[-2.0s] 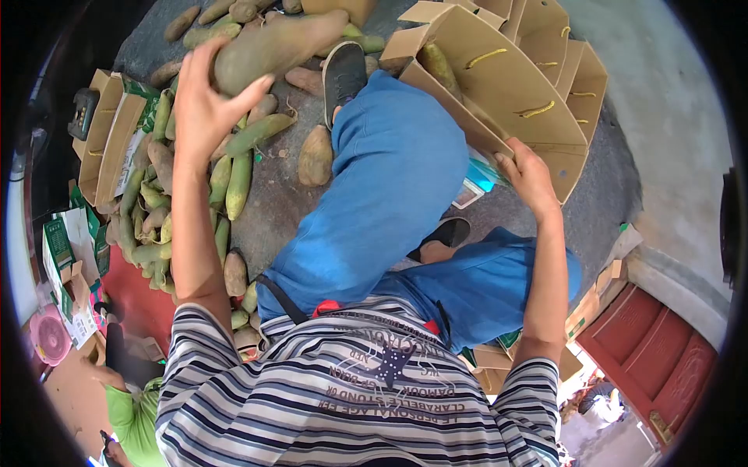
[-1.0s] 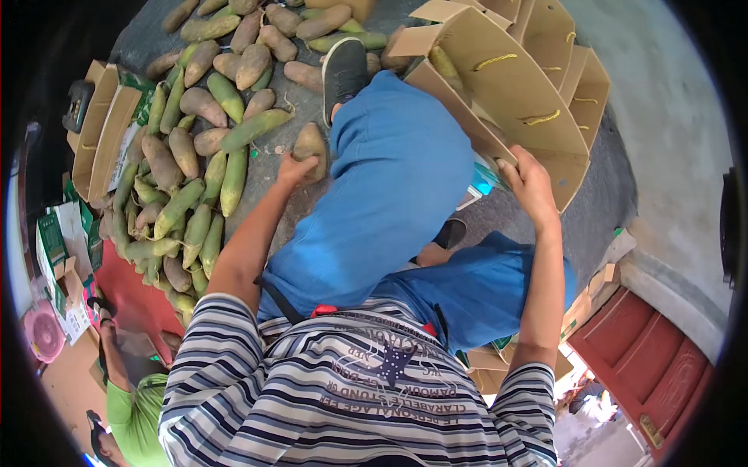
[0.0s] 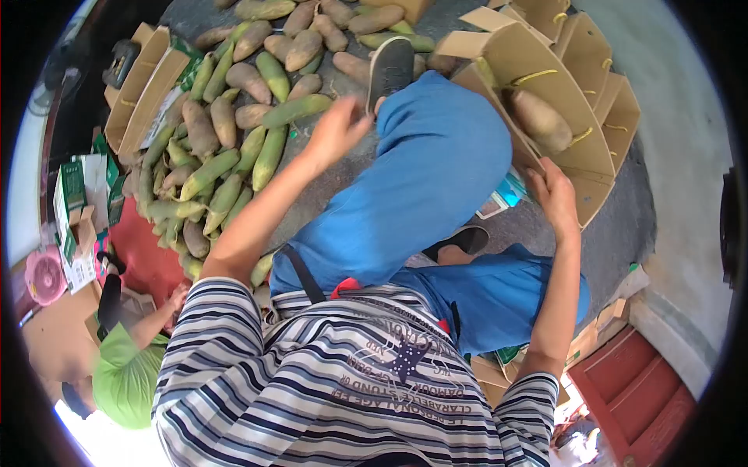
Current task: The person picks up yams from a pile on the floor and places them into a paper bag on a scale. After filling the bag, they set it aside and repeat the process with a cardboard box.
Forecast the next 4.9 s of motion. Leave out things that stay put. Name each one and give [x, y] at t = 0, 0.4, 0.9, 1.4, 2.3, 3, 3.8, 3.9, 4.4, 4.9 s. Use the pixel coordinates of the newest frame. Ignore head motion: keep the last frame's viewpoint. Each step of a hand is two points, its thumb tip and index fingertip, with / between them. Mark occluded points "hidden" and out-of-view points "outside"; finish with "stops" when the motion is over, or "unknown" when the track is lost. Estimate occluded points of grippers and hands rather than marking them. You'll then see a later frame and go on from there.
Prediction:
pinkish brown yam: hidden hidden [292, 252] [301, 147] [357, 137] stops
tapered green yam: hidden hidden hidden [258, 259] [273, 249] [328, 105] stops
brown yam: hidden hidden hidden hidden [302, 243] [310, 235] [300, 166] [291, 112] [531, 123] [531, 123]
left hand: [370, 127]/[360, 112] [286, 261]/[289, 248] [286, 264]/[282, 249] [299, 159]/[283, 142] [287, 228]/[281, 223] [323, 239]/[314, 235] [302, 162]/[284, 151] [297, 117]/[273, 102] [478, 34]/[455, 3] [257, 231]/[245, 220]

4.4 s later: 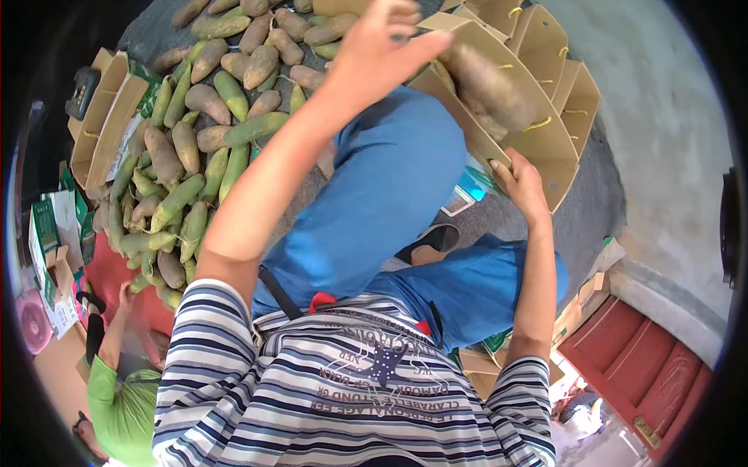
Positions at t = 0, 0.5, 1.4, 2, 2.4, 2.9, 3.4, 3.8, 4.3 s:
cardboard bag with yellow handles: [500, 103] [495, 111] [491, 107] [505, 113] [506, 110] [492, 106] [499, 105] [503, 110] [508, 119]
thick brown yam: hidden [231, 275] [251, 257] [362, 20] [447, 91] stops
green yam: [193, 230] [193, 230] [193, 230] [197, 228] [200, 226] [204, 224] [211, 226] [236, 139] [512, 121]
left hand: [435, 42]/[411, 12] [230, 255]/[216, 245] [260, 251]/[236, 250] [412, 32]/outside [307, 114]/[295, 100] [214, 231]/[195, 221] [218, 237]/[203, 220] [250, 156]/[234, 139] [490, 88]/[466, 28]

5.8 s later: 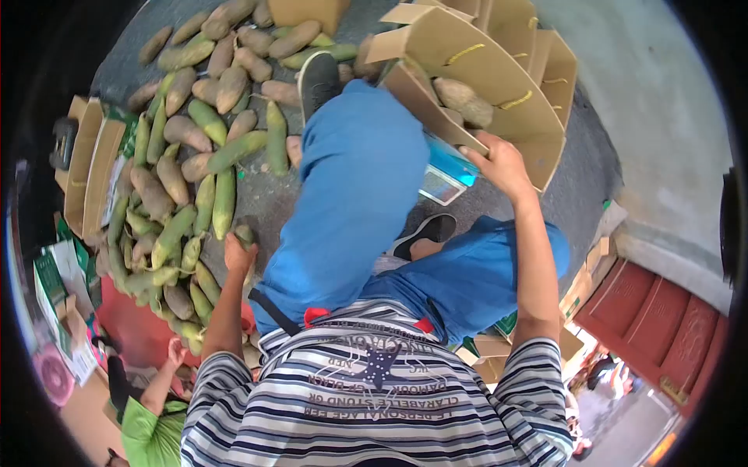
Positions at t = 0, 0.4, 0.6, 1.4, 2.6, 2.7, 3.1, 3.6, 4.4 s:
cardboard bag with yellow handles: [473, 93] [502, 101] [508, 107] [554, 179] [577, 180] [553, 152] [526, 131] [557, 164] [572, 278]
green yam: [244, 242] [256, 60] [438, 35] [488, 132] [488, 132] [488, 132] [488, 132] [488, 132] hidden
left hand: [254, 244]/[233, 230] [274, 69]/[231, 45] [483, 62]/[452, 6] [438, 149]/[427, 125] [475, 46]/[451, 26] [434, 30]/[409, 16] [416, 33]/[389, 35] [462, 59]/[449, 64] [545, 204]/[534, 201]
right hand: [466, 150]/[476, 146] [468, 153]/[476, 148] [468, 153]/[477, 148] [540, 138]/[538, 135] [570, 200]/[563, 201] [565, 188]/[559, 192] [541, 157]/[542, 166] [553, 190]/[550, 190] [579, 266]/[577, 268]

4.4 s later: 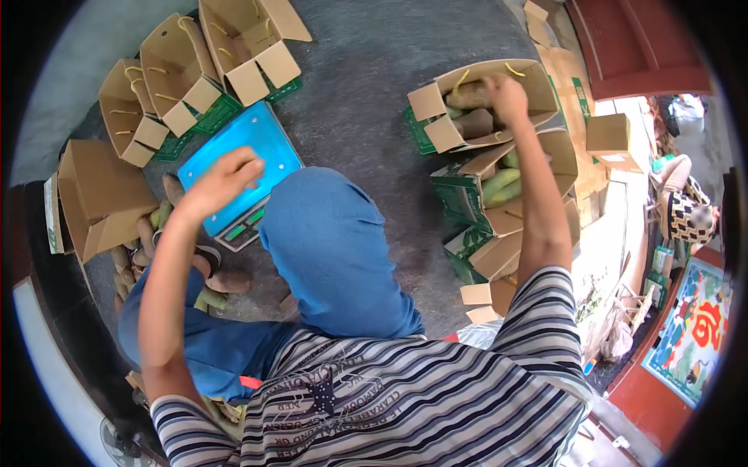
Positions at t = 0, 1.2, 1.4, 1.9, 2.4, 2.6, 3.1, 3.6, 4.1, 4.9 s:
cardboard bag with yellow handles: [482, 107] [471, 132] stops
cardboard bag with yellow handles: [251, 49] [284, 27] [317, 55] [300, 77] [287, 59] [226, 45] [180, 169] [175, 181] [178, 171] [178, 182]
left hand: [262, 165]/[258, 175] [197, 268]/[185, 259] [199, 270]/[187, 260] [202, 269]/[192, 260] [199, 273]/[189, 266] [202, 276]/[193, 268] [210, 281]/[206, 269] [208, 288]/[207, 274] [176, 299]/[172, 285] [235, 397]/[228, 396]
right hand: [488, 79]/[493, 79] [315, 41]/[319, 35] [374, 99]/[382, 95] [278, 129]/[293, 116] [301, 89]/[312, 78] [260, 114]/[269, 97] [205, 189]/[201, 176] [204, 204]/[201, 193] [211, 196]/[199, 175] [197, 207]/[196, 193]

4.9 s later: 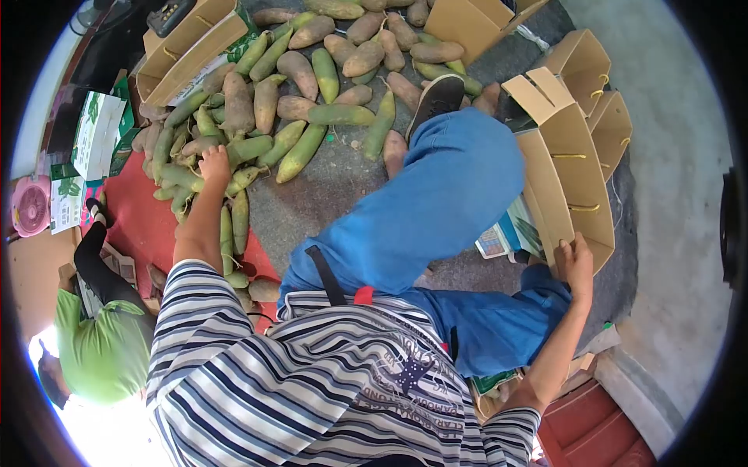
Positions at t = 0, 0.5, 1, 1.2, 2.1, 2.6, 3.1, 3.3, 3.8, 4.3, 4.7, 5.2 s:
long green yam: [243, 151] [261, 165] [420, 67] [577, 126] hidden hidden hidden [526, 136] stops
long green yam: [181, 177] [181, 177] [181, 177] [181, 177] [181, 177] [188, 180] [363, 92] [573, 116] hidden hidden hidden hidden
left hand: [223, 164]/[220, 151] [268, 185]/[259, 185] [421, 113]/[412, 92] [558, 148]/[577, 109] [223, 159]/[206, 158] [211, 171]/[214, 179] [361, 112]/[364, 119] [500, 128]/[491, 100] [424, 159]/[418, 139] [268, 179]/[257, 170] [221, 191]/[206, 181] [243, 182]/[219, 182]

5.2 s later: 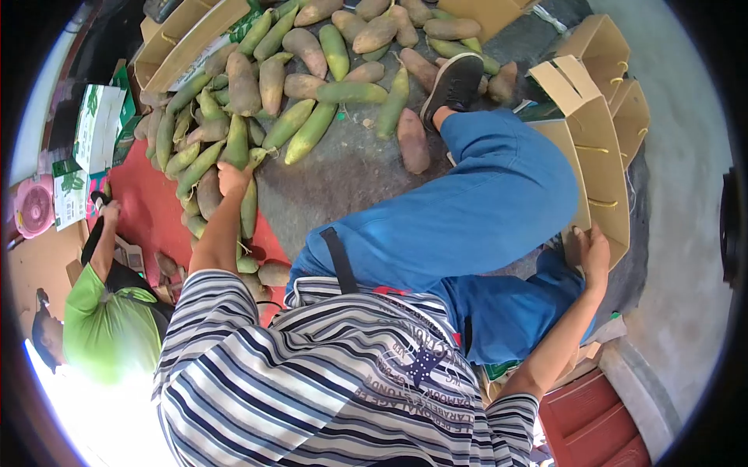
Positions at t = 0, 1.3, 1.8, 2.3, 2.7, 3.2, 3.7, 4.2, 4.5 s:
cardboard bag with yellow handles: [588, 175] [589, 191] [590, 188] [590, 184] [591, 181] [587, 174] [589, 175] [594, 198] [588, 180]
tapered green yam: [394, 103] [394, 103] [394, 103] [394, 103] [394, 103] [394, 101] [416, 100] [622, 159] hidden
left hand: [250, 165]/[225, 166] [614, 333]/[667, 244] unknown

